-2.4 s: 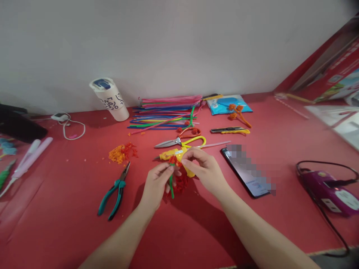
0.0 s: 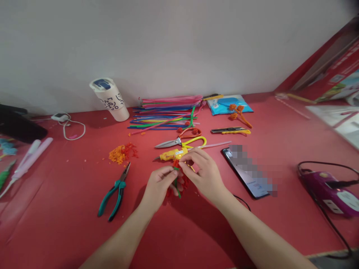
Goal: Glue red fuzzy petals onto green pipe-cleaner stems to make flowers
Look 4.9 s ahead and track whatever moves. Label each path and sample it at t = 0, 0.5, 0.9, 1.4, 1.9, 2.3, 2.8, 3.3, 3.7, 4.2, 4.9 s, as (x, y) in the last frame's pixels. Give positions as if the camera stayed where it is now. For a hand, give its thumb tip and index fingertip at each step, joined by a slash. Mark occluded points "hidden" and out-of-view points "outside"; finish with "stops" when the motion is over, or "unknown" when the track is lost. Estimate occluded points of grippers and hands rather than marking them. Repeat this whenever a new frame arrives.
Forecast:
left hand: (179, 172)/(181, 177) (178, 170)/(180, 176) (177, 170)/(179, 176) (175, 173)/(183, 175) (172, 177)/(183, 172) (175, 176)/(182, 186) (178, 175)/(182, 186) (176, 184)/(187, 187) (176, 183)/(186, 189) (174, 180)/(178, 190) (173, 179)/(175, 187)
right hand: (183, 162)/(182, 166) (180, 167)/(176, 163) (183, 170)/(177, 164) (195, 164)/(202, 181) (200, 172)/(198, 185) (188, 174)/(186, 172) (186, 170)/(180, 170) (199, 162)/(192, 162) (197, 168)/(192, 167) (192, 172)/(186, 173) (191, 169)/(186, 173)

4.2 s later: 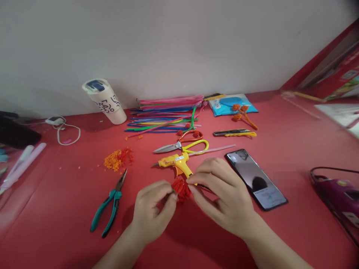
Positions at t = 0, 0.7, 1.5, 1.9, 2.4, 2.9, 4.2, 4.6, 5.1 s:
red fuzzy flower on green pipe-cleaner stem: (178, 188) (179, 187) (167, 181) (170, 182) (172, 183) (175, 186) (187, 193) stops
left hand: (173, 193)/(178, 204) (172, 191)/(175, 199) (169, 177)/(172, 181) (171, 178)/(174, 183) (174, 180)/(175, 190) (180, 184)/(180, 194) (192, 194)/(191, 206) stops
right hand: (194, 185)/(187, 186) (192, 180)/(187, 186) (194, 167)/(189, 168) (186, 176)/(182, 176) (189, 178)/(183, 179) (191, 178)/(185, 177) (198, 187)/(193, 185) stops

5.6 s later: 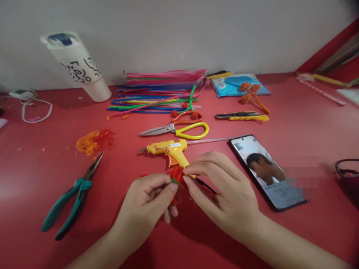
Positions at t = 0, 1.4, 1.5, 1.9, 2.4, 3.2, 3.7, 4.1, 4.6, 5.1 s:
red fuzzy flower on green pipe-cleaner stem: (174, 185) (174, 184) (174, 184) (171, 184) (167, 176) (157, 171) (164, 174) (149, 185) (141, 182) (146, 173)
yellow hot glue gun: (174, 149) (174, 149) (174, 149) (174, 149) (174, 149) (174, 149) (173, 149) (190, 129) (219, 180) (234, 190)
left hand: (178, 185)/(176, 201) (179, 185)/(180, 198) (179, 185)/(179, 198) (175, 178)/(177, 191) (169, 173)/(175, 175) (159, 164)/(165, 171) (169, 179)/(176, 187) (150, 177)/(164, 191) (143, 167)/(149, 177) (145, 174)/(157, 172)
right hand: (190, 177)/(186, 178) (191, 176)/(185, 179) (191, 175)/(186, 180) (187, 188)/(184, 190) (182, 180)/(183, 184) (192, 164)/(189, 165) (182, 160)/(190, 164) (195, 148)/(198, 141) (195, 185)/(189, 183) unknown

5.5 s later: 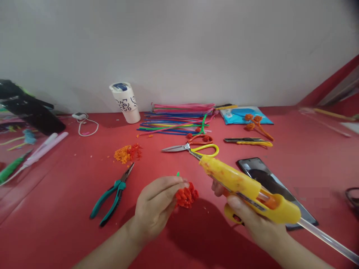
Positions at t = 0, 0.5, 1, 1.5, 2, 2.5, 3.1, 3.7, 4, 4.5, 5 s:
red fuzzy flower on green pipe-cleaner stem: (181, 193) (181, 201) (192, 210) (170, 183) (172, 186) (173, 185) (172, 186) (168, 179) (174, 183) (184, 194) (186, 193)
yellow hot glue gun: (247, 191) (239, 183) (237, 191) (236, 200) (230, 199) (229, 198) (228, 198) (228, 182) (205, 165) (198, 165) (198, 165)
small red fuzzy petal: hidden hidden (190, 213) (172, 183) (174, 186) (174, 186) (173, 186) (169, 178) (178, 183) (189, 194) (197, 194)
left hand: (178, 197)/(190, 187) (184, 189)/(182, 205) (194, 199)/(196, 214) (171, 173)/(173, 180) (174, 175)/(176, 183) (173, 176)/(176, 184) (173, 175)/(175, 182) (169, 170)/(172, 175) (178, 177)/(180, 178) (189, 187)/(192, 188) (188, 188)/(192, 193)
right hand: (221, 192)/(219, 199) (210, 194)/(214, 194) unknown

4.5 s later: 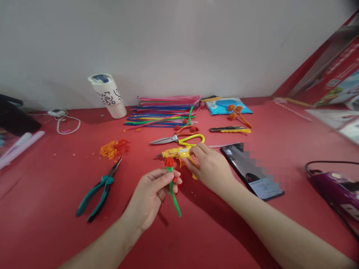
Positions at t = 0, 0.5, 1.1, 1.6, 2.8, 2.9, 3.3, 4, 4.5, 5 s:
red fuzzy flower on green pipe-cleaner stem: (171, 181) (172, 180) (172, 185) (173, 187) (174, 187) (175, 187) (176, 189) stops
small red fuzzy petal: (175, 180) (181, 178) (182, 178) (183, 177) (183, 173) hidden hidden hidden hidden hidden
left hand: (174, 174)/(178, 174) (174, 175)/(178, 179) (176, 177)/(180, 187) (179, 179)/(181, 188) stops
right hand: (186, 160)/(189, 161) (188, 176)/(183, 182) (188, 173)/(190, 180) (190, 177)/(190, 182) (189, 174)/(188, 172) (188, 176)/(185, 173) (186, 178)/(184, 175) stops

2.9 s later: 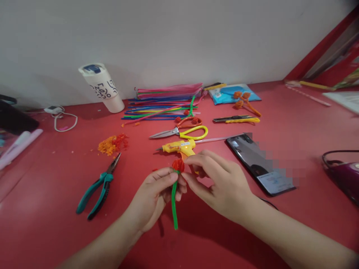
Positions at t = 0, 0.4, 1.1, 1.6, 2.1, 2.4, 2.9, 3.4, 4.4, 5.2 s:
red fuzzy flower on green pipe-cleaner stem: (175, 185) (176, 186) (177, 188) (178, 188) (178, 188) (177, 188) (177, 187) (177, 187) (168, 181) (156, 169)
yellow hot glue gun: (184, 147) (184, 147) (184, 147) (184, 147) (184, 147) (184, 147) (184, 147) (184, 147) (184, 148) (206, 134)
left hand: (179, 174)/(184, 183) (180, 176)/(185, 185) (180, 176)/(184, 186) (181, 175)/(184, 185) (181, 176)/(184, 186) (181, 176)/(184, 186) (180, 175)/(184, 183) (180, 176)/(185, 182) (172, 168)/(173, 173) (158, 158)/(160, 162)
right hand: (189, 172)/(186, 169) (186, 174)/(185, 171) (188, 174)/(185, 172) (187, 173)/(183, 172) (187, 174)/(185, 172) (187, 174)/(184, 171) (187, 175)/(184, 172) (189, 176)/(184, 171) (190, 153)/(196, 156) (197, 148)/(198, 147)

